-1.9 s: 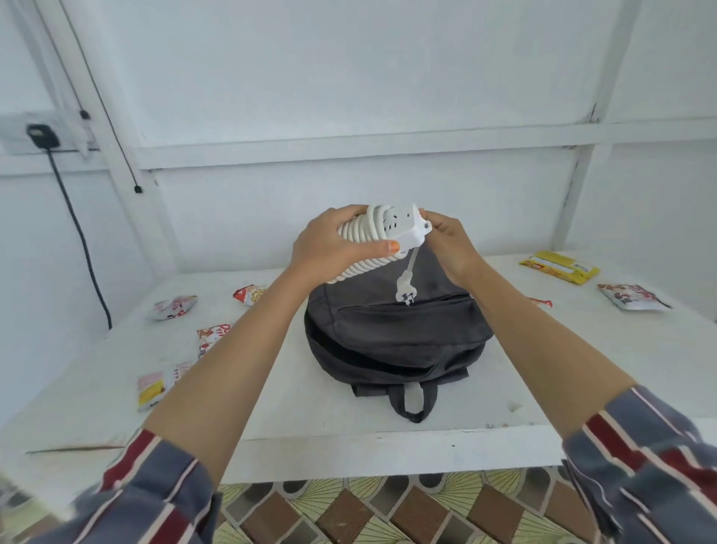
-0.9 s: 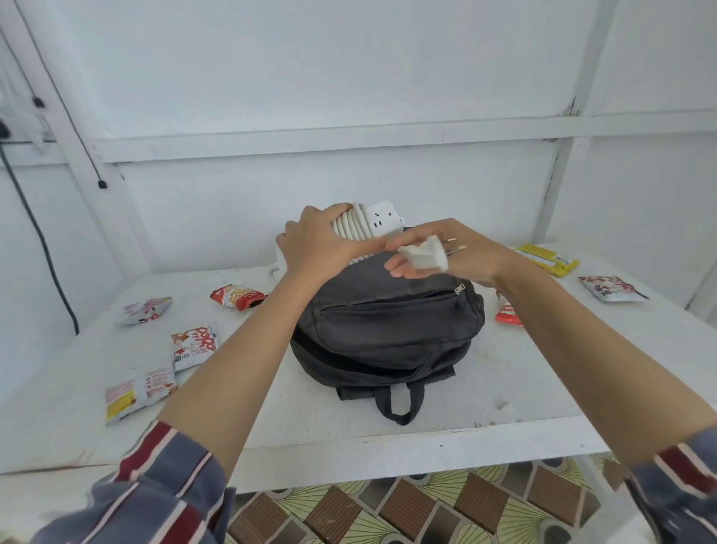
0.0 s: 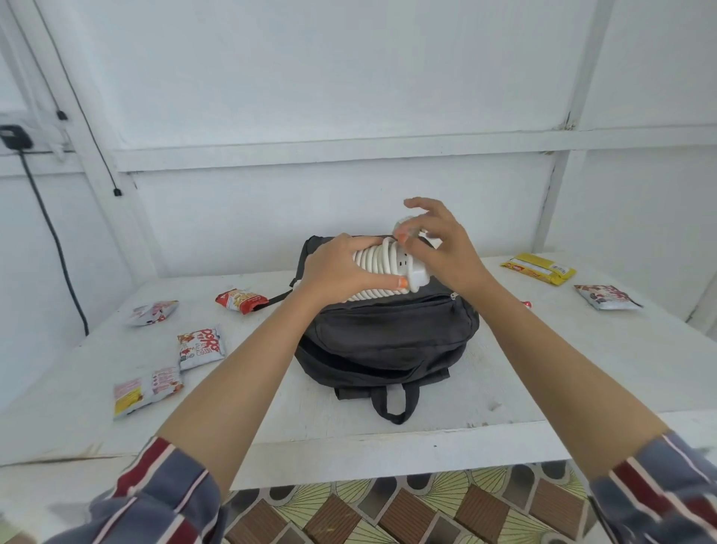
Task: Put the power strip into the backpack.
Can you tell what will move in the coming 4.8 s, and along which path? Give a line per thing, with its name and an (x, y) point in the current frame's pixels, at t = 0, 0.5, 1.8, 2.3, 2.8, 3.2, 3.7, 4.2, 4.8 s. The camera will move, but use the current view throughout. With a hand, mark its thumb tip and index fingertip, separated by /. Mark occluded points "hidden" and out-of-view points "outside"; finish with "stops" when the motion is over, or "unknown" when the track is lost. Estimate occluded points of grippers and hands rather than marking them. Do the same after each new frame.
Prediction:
white power strip with coiled cord: (367, 270) (360, 297) (381, 266) (399, 287) (466, 313) (497, 317) (445, 324) (430, 304) (400, 314)
black backpack: (387, 316) (387, 316) (387, 316) (387, 316) (387, 316) (384, 318) (385, 302) (378, 297) (376, 307)
left hand: (403, 281)/(397, 241) (393, 283)/(391, 284) (380, 299)/(405, 231) (400, 322)/(423, 253) (386, 344)/(380, 312) (355, 304)/(383, 309) (367, 276)/(386, 238) (375, 289)/(393, 259) (371, 249)/(395, 259)
right hand: (400, 237)/(392, 230) (395, 315)/(380, 242) (406, 296)/(412, 232) (416, 311)/(425, 264) (489, 325)/(481, 308) (527, 334)/(506, 317) (477, 332)/(457, 319) (455, 304)/(441, 297) (413, 318)/(410, 300)

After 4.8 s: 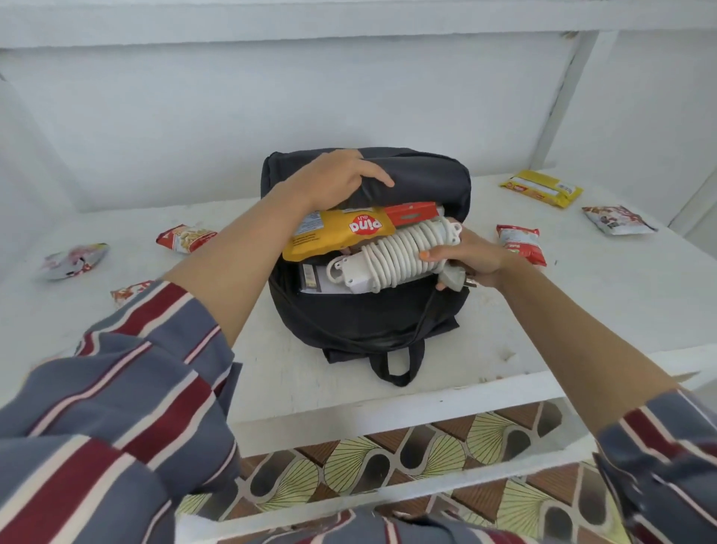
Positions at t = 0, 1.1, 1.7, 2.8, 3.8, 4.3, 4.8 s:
left hand: (358, 169)/(389, 182) (361, 187)/(391, 194) (360, 188)/(389, 195) (362, 190)/(389, 200) (409, 273)/(391, 232) (397, 276)/(397, 226) (401, 276)/(397, 230)
right hand: (416, 260)/(409, 236) (406, 245)/(422, 228) (421, 246)/(440, 226) (476, 296)/(465, 265) (448, 244)/(448, 221) (447, 248)/(440, 225) (444, 257)/(438, 226)

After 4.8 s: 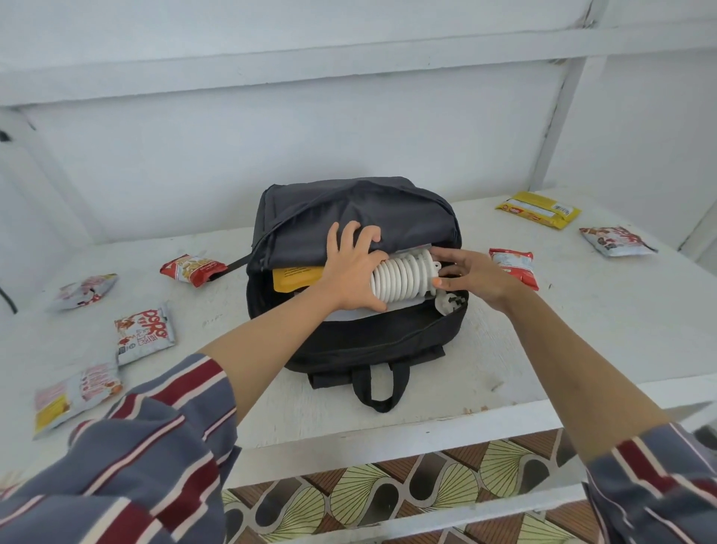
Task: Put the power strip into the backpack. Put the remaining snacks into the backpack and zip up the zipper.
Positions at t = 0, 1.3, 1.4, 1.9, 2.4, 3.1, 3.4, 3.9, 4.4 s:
left hand: (389, 302)/(385, 256) (393, 294)/(395, 252) (395, 299)/(395, 252) (394, 272)/(396, 252) (348, 214)/(347, 199) (314, 289)/(323, 269) (288, 292)/(291, 269) (84, 358)/(85, 329) (90, 415)/(92, 352)
right hand: (431, 282)/(427, 251) (427, 283)/(417, 251) (429, 284)/(418, 252) (431, 285)/(426, 249) (416, 192)/(415, 168) (415, 291)/(395, 280) (354, 276)/(341, 251) (136, 336)/(123, 284) (137, 360)/(121, 312)

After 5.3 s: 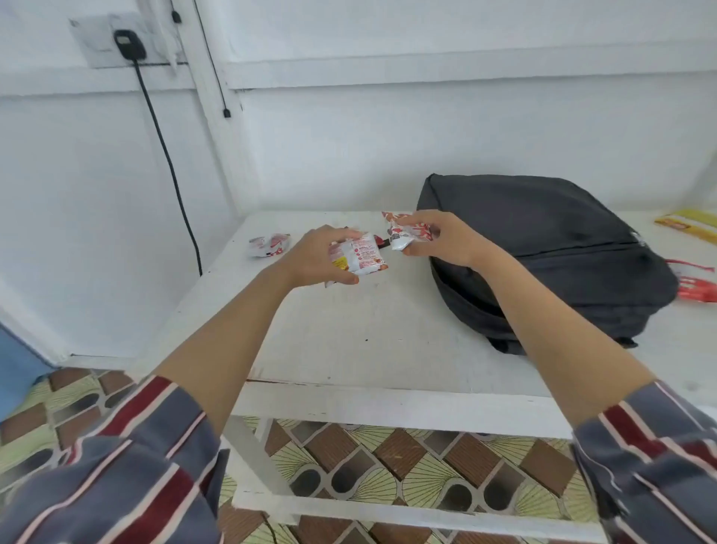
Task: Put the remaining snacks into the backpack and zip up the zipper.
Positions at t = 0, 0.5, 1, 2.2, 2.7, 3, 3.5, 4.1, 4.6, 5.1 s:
black backpack: (543, 258) (543, 258) (543, 258) (536, 266) (536, 268) (533, 269) stops
white snack packet with red lettering: (408, 230) (583, 207) (614, 201) (611, 247) (586, 255) (568, 256) (550, 250) (536, 246) (542, 239) (536, 231)
white, pink and yellow snack packet: (356, 256) (521, 219) (550, 215) (558, 208) stops
left hand: (357, 282)/(362, 236) (523, 246)/(519, 199) (544, 236)/(542, 203) (532, 248)/(537, 234) (530, 223)/(547, 227) (529, 223)/(544, 228) (526, 225)/(548, 226) (529, 228)/(548, 223) (527, 228)/(545, 219) (529, 228)/(543, 218)
right hand: (402, 251)/(395, 222) (583, 227)/(572, 199) (617, 220)/(605, 195) (641, 250)/(629, 233) (611, 264)/(599, 253) (584, 266)/(576, 251) (566, 256)/(558, 243) (551, 266)/(539, 252) (549, 252)/(536, 259) (554, 221)/(531, 246)

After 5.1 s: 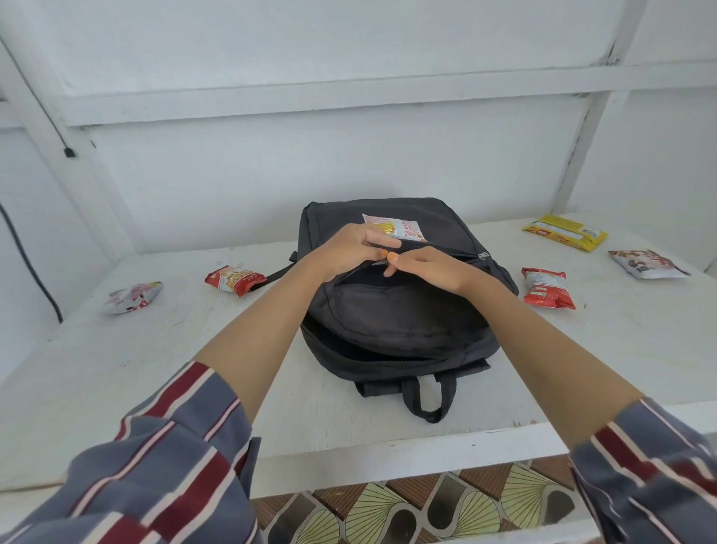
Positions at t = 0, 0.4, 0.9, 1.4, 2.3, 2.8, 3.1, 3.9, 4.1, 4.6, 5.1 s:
white, pink and yellow snack packet: (394, 229) (392, 229) (393, 233) (433, 231) (411, 278) (403, 276) (394, 264) (413, 270) stops
left hand: (383, 257)/(397, 245) (382, 261)/(398, 251) (381, 268)/(399, 256) (380, 261)/(396, 250) (381, 258)/(398, 244) (379, 256)/(398, 244) (381, 255)/(398, 243) (390, 269)/(408, 266) (447, 248)/(461, 246) (578, 277)/(561, 249) (565, 305)/(540, 267)
right hand: (386, 254)/(378, 278) (417, 237)/(414, 237) (413, 237)/(402, 232) (456, 232)/(447, 215) (439, 275)/(427, 268) (412, 284)/(402, 287) (397, 273)/(386, 283) (447, 272)/(435, 266) (509, 272)/(502, 261) (635, 269)/(632, 252) (627, 268)/(639, 253)

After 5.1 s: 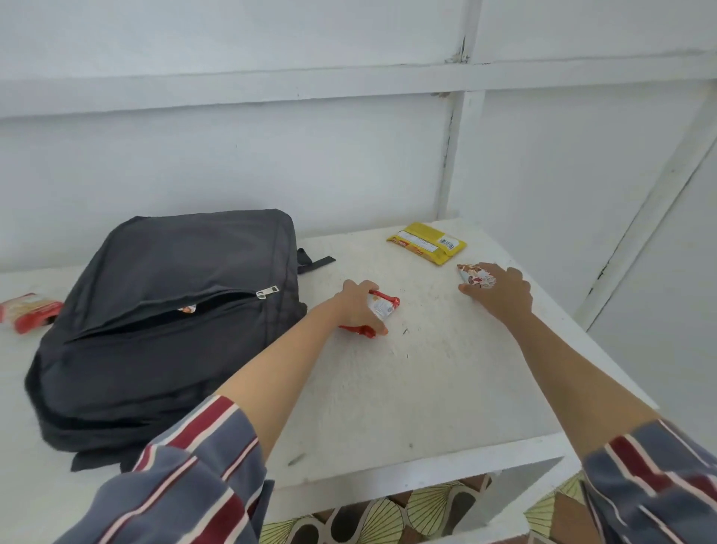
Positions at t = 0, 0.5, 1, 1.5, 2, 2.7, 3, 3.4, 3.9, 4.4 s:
black backpack: (174, 325) (174, 325) (174, 325) (174, 325) (167, 333) (174, 332) (170, 330) (171, 332) (163, 330) (156, 332)
red and silver snack packet: (373, 312) (363, 278) (190, 251) (156, 268) (113, 264) stops
white and brown patterned snack packet: (477, 276) (474, 261) (275, 243) (199, 275) (190, 290) (158, 320) (167, 307) (153, 308) (151, 295) (135, 314)
left hand: (385, 330)/(375, 286) (363, 296)/(362, 253) (198, 276)/(199, 215) (157, 294)/(184, 242) (149, 318)/(158, 296) (127, 276)/(160, 271) (123, 274)/(160, 271) (125, 272)/(162, 270) (119, 269)/(156, 265) (128, 294)/(154, 289)
right hand: (461, 286)/(480, 267) (473, 270)/(472, 267) (286, 254)/(280, 242) (215, 282)/(206, 267) (210, 293)/(186, 278) (172, 330)/(164, 313) (178, 327)/(173, 301) (137, 346)/(150, 324) (113, 299)/(151, 295) (143, 321)/(137, 314)

